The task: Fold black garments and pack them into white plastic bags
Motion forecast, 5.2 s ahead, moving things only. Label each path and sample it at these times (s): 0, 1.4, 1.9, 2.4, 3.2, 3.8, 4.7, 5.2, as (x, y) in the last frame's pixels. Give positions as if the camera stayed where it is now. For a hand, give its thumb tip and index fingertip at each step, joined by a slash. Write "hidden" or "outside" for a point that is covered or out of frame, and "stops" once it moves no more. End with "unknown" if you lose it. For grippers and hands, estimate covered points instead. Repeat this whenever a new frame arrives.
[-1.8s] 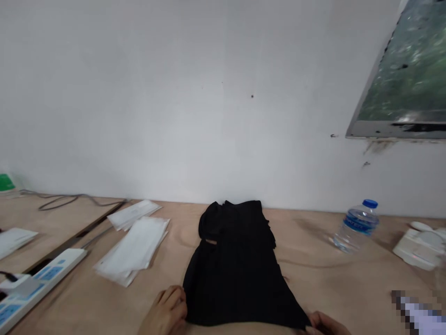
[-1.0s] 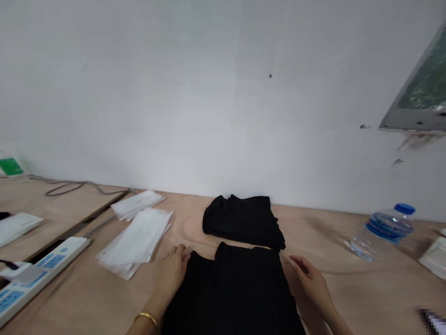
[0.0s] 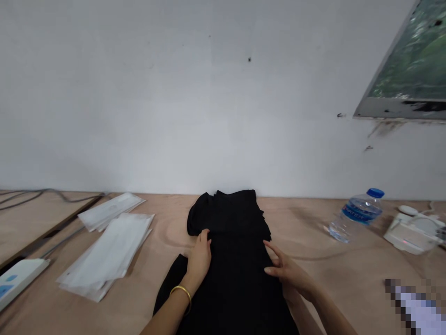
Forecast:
black garment: (230, 288) (225, 304) (228, 307) (227, 297) (233, 288) (232, 305) (229, 304) (234, 292)
left hand: (208, 240)/(209, 232) (161, 277)/(164, 277) outside outside/(210, 314) (208, 275)/(217, 262) (212, 304)/(225, 281) (209, 290)/(206, 275) (208, 268)/(214, 264)
right hand: (265, 262)/(264, 241) (242, 315)/(240, 288) unknown

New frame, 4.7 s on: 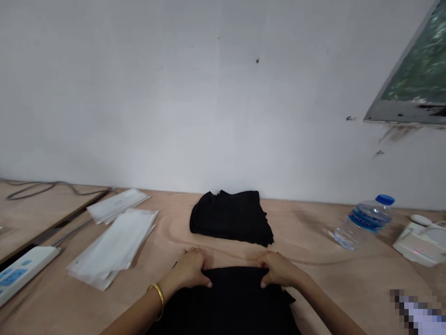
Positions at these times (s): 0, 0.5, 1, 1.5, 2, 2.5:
black garment: (229, 301) (233, 290) (226, 303) (231, 302) (238, 296) (250, 294)
left hand: (209, 287)/(206, 272) (209, 265)/(215, 261) outside/(211, 313) (183, 291)/(174, 287) (187, 282)/(183, 272) (198, 282)/(195, 280)
right hand: (264, 286)/(262, 277) (274, 260)/(268, 261) (289, 309)/(282, 302) (284, 274)/(283, 268) (257, 285)/(254, 266) outside/(210, 297)

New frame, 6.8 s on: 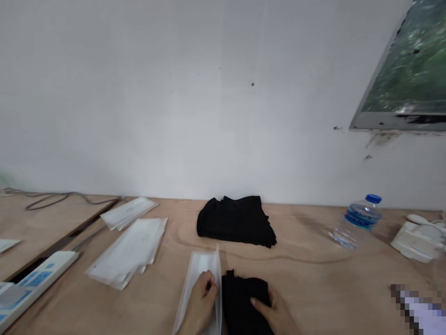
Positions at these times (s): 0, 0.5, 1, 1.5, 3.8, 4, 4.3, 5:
white plastic bag: (200, 293) (201, 294) (202, 296) (207, 293) (233, 307) (235, 293) (229, 287) (229, 287)
right hand: (252, 296)/(252, 280) (251, 308)/(244, 286) (251, 319)/(237, 292) (259, 329)/(246, 307) (265, 298)/(271, 316) (277, 298)/(285, 315) (235, 284)/(233, 261) (233, 286)/(233, 262)

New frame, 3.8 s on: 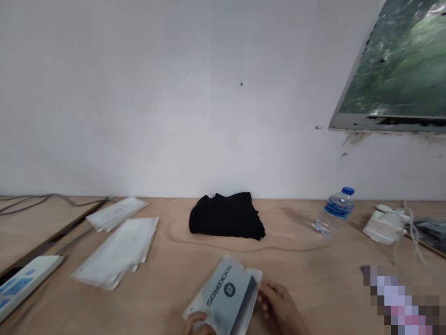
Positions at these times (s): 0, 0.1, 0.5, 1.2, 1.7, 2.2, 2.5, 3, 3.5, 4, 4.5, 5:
white plastic bag: (226, 297) (227, 283) (222, 279) (222, 279) (255, 246) (294, 229) stops
black garment: hidden hidden hidden hidden hidden (226, 214) (227, 214) (231, 250) (233, 284) (234, 269) stops
right hand: (255, 285)/(260, 301) (265, 283)/(273, 299) (227, 275)/(225, 254) (225, 277)/(225, 255) (276, 253)/(272, 259) (295, 240)/(297, 242) (257, 224)/(259, 227) unknown

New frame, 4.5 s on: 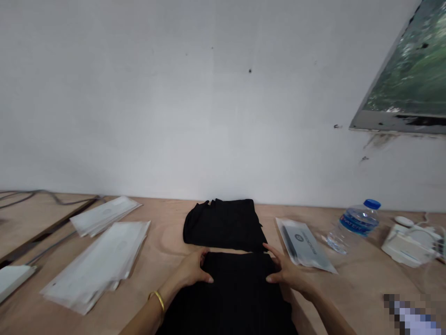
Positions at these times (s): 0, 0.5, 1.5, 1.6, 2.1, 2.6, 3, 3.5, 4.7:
black garment: (231, 295) (231, 294) (230, 298) (229, 297) (228, 291) (231, 292) (232, 307) (234, 306) (236, 313)
left hand: (209, 281)/(209, 259) (210, 275)/(212, 262) (204, 254)/(206, 254) (205, 254)/(205, 254) (203, 253)/(201, 256) (210, 272)/(210, 260) (201, 281)/(211, 285) (201, 286)/(216, 281) (196, 318)/(202, 304)
right hand: (269, 276)/(262, 243) (267, 266)/(264, 243) (267, 253)/(262, 248) (263, 259)/(261, 252) (256, 254)/(255, 250) (261, 264)/(258, 257) (276, 276)/(274, 277) (274, 269)/(268, 260) (293, 307)/(282, 292)

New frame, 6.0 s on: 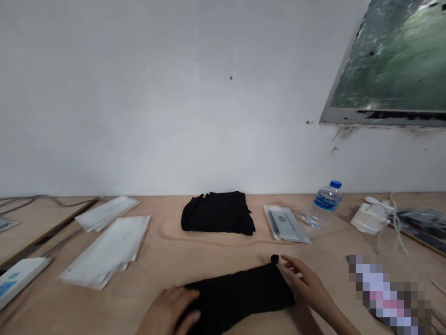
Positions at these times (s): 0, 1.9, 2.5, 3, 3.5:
black garment: (236, 296) (240, 287) (249, 288) stops
left hand: (196, 312)/(203, 296) (227, 276)/(234, 291) (230, 295)/(227, 277) (229, 292)/(232, 284) (250, 275)/(251, 300)
right hand: (285, 272)/(277, 263) (258, 293)/(248, 288) (267, 306)/(273, 288) unknown

